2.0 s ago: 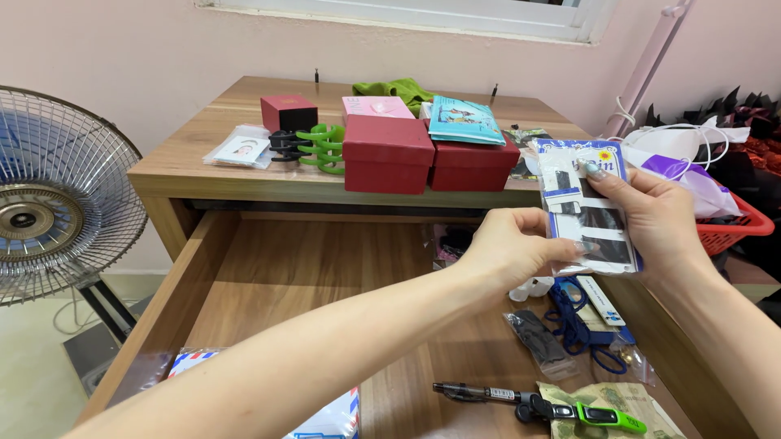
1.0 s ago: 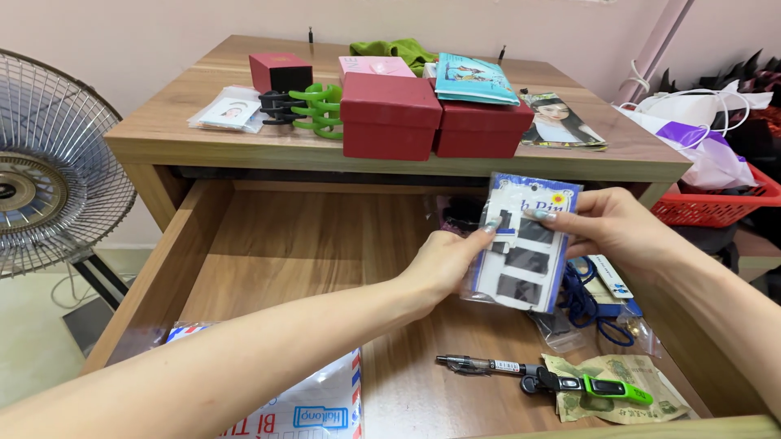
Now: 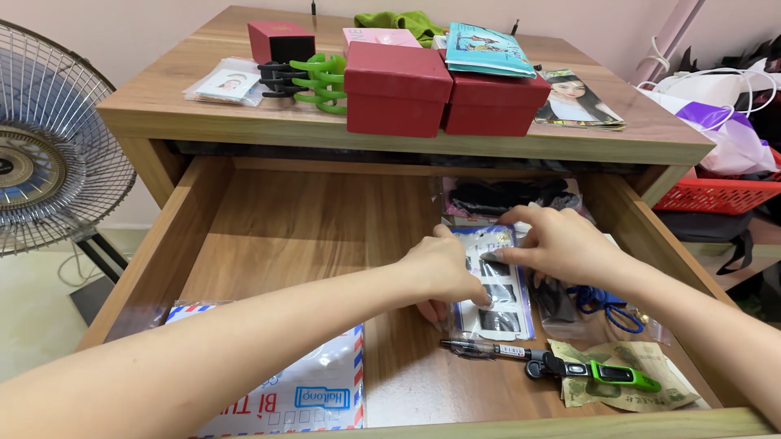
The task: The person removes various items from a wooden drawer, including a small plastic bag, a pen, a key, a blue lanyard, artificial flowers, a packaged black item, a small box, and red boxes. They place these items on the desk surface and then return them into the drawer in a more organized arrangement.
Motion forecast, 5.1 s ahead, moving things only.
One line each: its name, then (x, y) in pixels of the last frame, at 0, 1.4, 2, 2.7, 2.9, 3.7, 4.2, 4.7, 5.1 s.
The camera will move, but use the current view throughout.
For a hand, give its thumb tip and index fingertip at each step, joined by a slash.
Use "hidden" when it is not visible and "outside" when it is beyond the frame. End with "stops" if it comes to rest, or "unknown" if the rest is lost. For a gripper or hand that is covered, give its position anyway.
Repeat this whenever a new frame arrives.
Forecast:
blue and white hair pin packet: (491, 283) (493, 286) (500, 269) stops
turquoise tissue packets: (488, 50) (488, 50) (488, 50) (517, 53) (517, 51) (561, 11) (610, 98) (573, 179) (523, 229)
left hand: (490, 309)/(444, 250) (489, 269)/(471, 223) (555, 154)/(564, 98) (498, 33)/(484, 2) (513, 47)/(493, 35) (551, 6)/outside (596, 85)/(587, 21) (555, 171)/(550, 131) (508, 224)/(497, 191)
right hand: (497, 252)/(503, 225) (511, 239)/(506, 219) (574, 143)/(572, 126) (529, 47)/(536, 40) (515, 51)/(517, 47) (575, 35)/outside (637, 66)/(624, 71) (589, 140)/(586, 155) (540, 196)/(553, 217)

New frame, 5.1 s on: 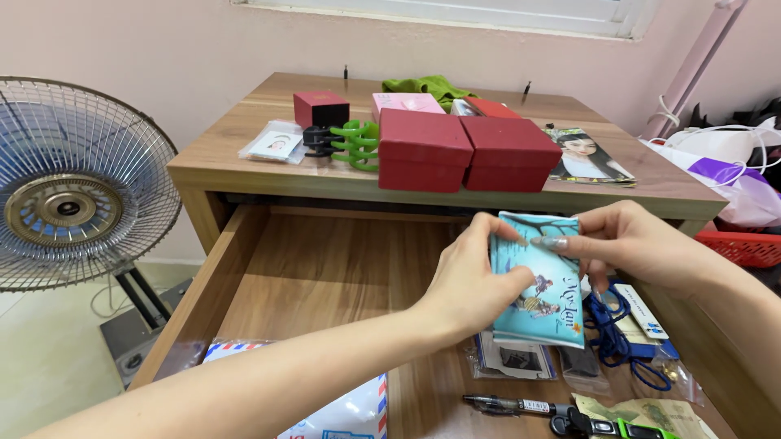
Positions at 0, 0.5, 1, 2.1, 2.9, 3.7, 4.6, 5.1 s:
turquoise tissue packets: (538, 279) (504, 310) (450, 287) (436, 256) stops
left hand: (524, 275)/(513, 243) (488, 297)/(476, 278) (439, 275)/(425, 260) (432, 288)/(443, 289) (474, 313)/(456, 304) (488, 295)/(490, 303) (566, 121)/(566, 99) (509, 87)/(486, 96)
right hand: (554, 246)/(568, 266) (520, 281)/(516, 283) (490, 328)/(475, 275) (483, 325)/(471, 277) (478, 325)/(466, 296) (499, 298)/(492, 279) (612, 117)/(595, 111) (601, 101)/(582, 101)

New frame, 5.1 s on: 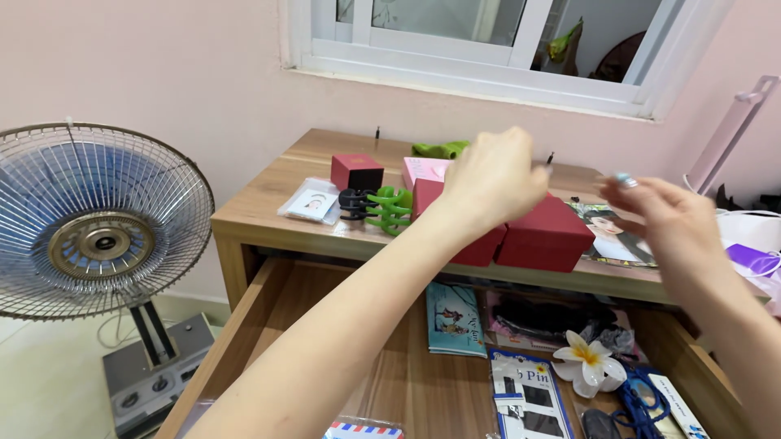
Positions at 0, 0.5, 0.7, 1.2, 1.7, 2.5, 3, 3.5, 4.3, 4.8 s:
small flat red booklet: (517, 182) (517, 182) (517, 182) (517, 182) (524, 177) (536, 168) (595, 158) (665, 246) (652, 353) (601, 372)
left hand: (535, 169)/(513, 173) (511, 174)/(496, 178) (478, 179)/(482, 189) (499, 178)/(493, 188) (544, 181)/(525, 188) (546, 187)/(524, 192) (585, 176)/(550, 154) (691, 295)/(630, 216) (627, 388)/(618, 316) (566, 385)/(599, 337)
right hand: (624, 186)/(604, 183) (598, 205)/(580, 200) (575, 205)/(555, 213) (539, 183)/(546, 206) (542, 182)/(568, 202) (542, 177)/(564, 176) (627, 174)/(648, 179) (707, 248)/(703, 243) (659, 319)/(645, 316) (600, 354)/(582, 352)

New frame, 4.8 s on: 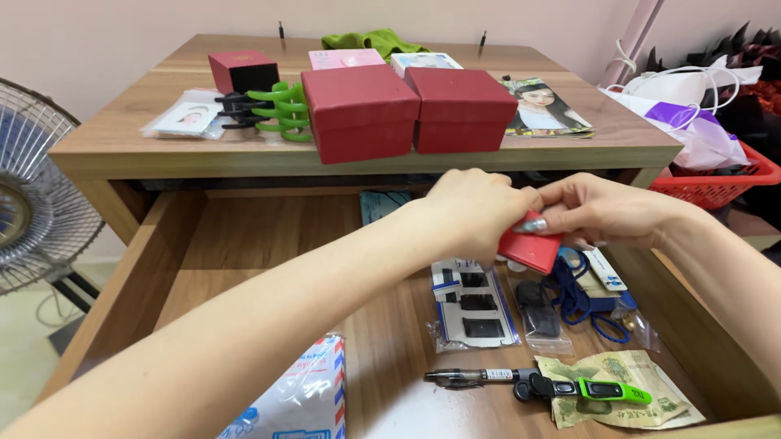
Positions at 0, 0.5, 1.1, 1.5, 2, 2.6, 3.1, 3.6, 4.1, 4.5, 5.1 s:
small flat red booklet: (531, 244) (474, 254) (433, 235) (405, 221) (389, 213) (390, 214) (379, 206) stops
left hand: (499, 262)/(528, 212) (429, 266)/(434, 229) (412, 265)/(402, 262) (412, 276)/(386, 219) (378, 247)/(373, 221) (399, 261)/(388, 221) (413, 255)/(407, 214) (431, 248)/(428, 222) (477, 145)/(482, 56) outside outside/(411, 24)
right hand: (531, 227)/(515, 230) (483, 245)/(492, 256) (454, 233)/(457, 247) (434, 237)/(433, 227) (416, 234)/(422, 212) (412, 243)/(419, 220) (421, 232)/(420, 208) (443, 219)/(442, 223) (491, 97)/(497, 82) outside (478, 27)/(479, 27)

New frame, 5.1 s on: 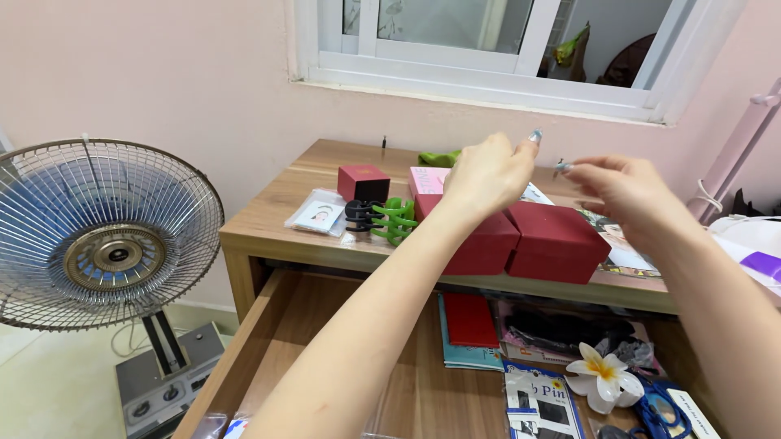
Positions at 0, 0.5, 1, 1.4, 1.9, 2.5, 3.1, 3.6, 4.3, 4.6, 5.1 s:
clear plastic card holder with clip: (535, 194) (535, 194) (535, 194) (536, 194) (561, 200) (614, 149) (620, 216) (623, 255) (561, 333) (538, 358) (521, 376)
left hand: (532, 136)/(510, 167) (568, 138)/(544, 166) (565, 137)/(546, 157) (550, 150)/(543, 158) (560, 167)/(540, 168) (591, 130)/(586, 134) (602, 182)/(590, 198) (602, 220)/(591, 245) (538, 309)/(535, 347) (508, 338)/(504, 376) (500, 351)/(496, 382)
right hand: (568, 171)/(567, 169) (539, 194)/(540, 205) (549, 189)/(552, 193) (546, 202)/(553, 194) (547, 194)/(569, 192) (613, 144)/(622, 141) (630, 204)/(628, 206) (629, 231)/(625, 234) (569, 306)/(566, 312) (553, 324)/(550, 345) (542, 345)/(530, 351)

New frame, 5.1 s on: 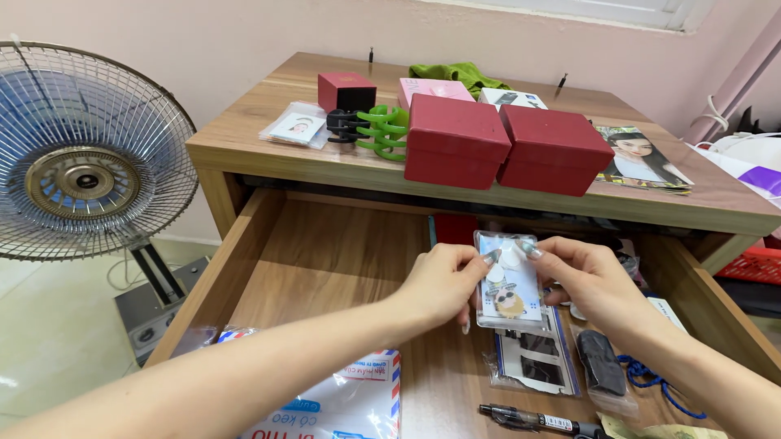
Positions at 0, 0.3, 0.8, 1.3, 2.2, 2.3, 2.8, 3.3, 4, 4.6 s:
clear plastic card holder with clip: (509, 282) (484, 309) (460, 337) (503, 319) (549, 332) (545, 338) (562, 307) (544, 341) (556, 359) (554, 360)
left hand: (490, 259)/(484, 287) (466, 286)/(466, 309) (458, 314)/(440, 338) (493, 298)/(485, 327) (535, 308)/(519, 323) (540, 312)/(524, 322) (537, 305)/(545, 291) (558, 304)/(542, 294) (555, 312)/(550, 304) (546, 304)/(545, 281)
right hand: (531, 255)/(519, 262) (504, 286)/(495, 269) (497, 313)/(469, 268) (519, 272)/(502, 274) (562, 291)/(545, 284) (560, 298)/(533, 278) (587, 272)/(582, 281) (576, 321)/(551, 312) (574, 317)/(562, 310) (576, 304)/(566, 306)

